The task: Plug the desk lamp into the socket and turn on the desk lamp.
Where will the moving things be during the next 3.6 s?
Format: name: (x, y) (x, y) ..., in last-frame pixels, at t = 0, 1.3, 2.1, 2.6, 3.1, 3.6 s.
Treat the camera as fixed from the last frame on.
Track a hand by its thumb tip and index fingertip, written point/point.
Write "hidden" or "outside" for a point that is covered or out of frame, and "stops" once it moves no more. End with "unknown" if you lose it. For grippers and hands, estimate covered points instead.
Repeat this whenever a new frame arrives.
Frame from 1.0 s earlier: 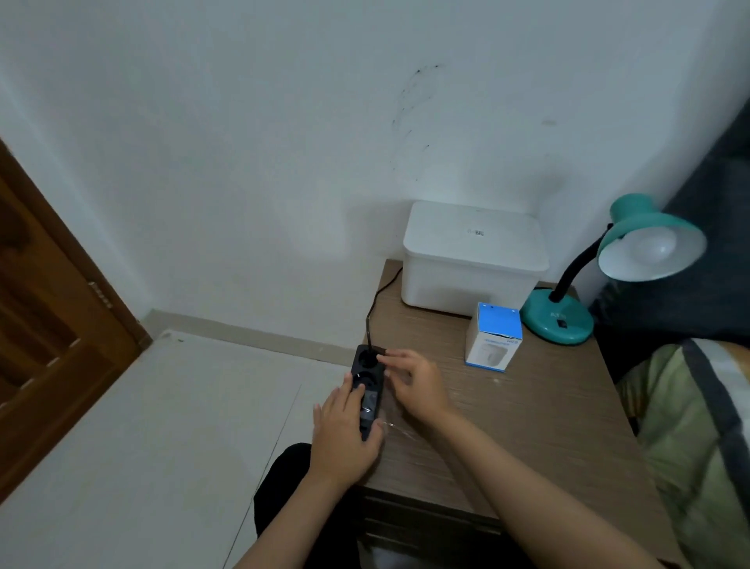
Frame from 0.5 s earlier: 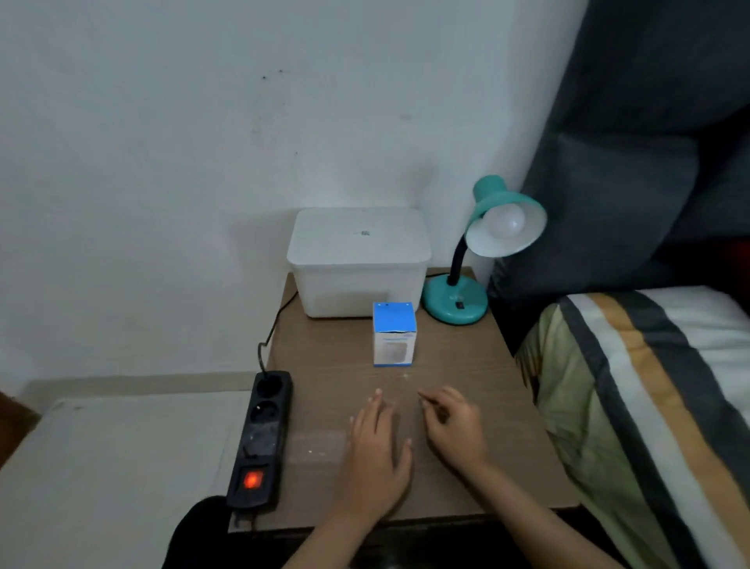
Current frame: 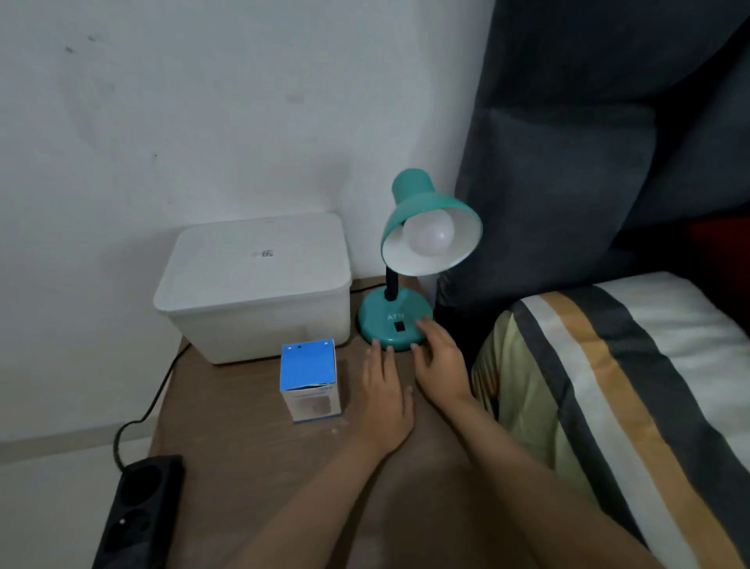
left hand: (405, 384)/(386, 349) (405, 378)/(377, 347) (405, 375)/(376, 343) (406, 377)/(377, 346) (405, 376)/(377, 345) (405, 371)/(377, 336)
right hand: (416, 348)/(417, 324) (411, 343)/(401, 328) (411, 344)/(400, 323) stops

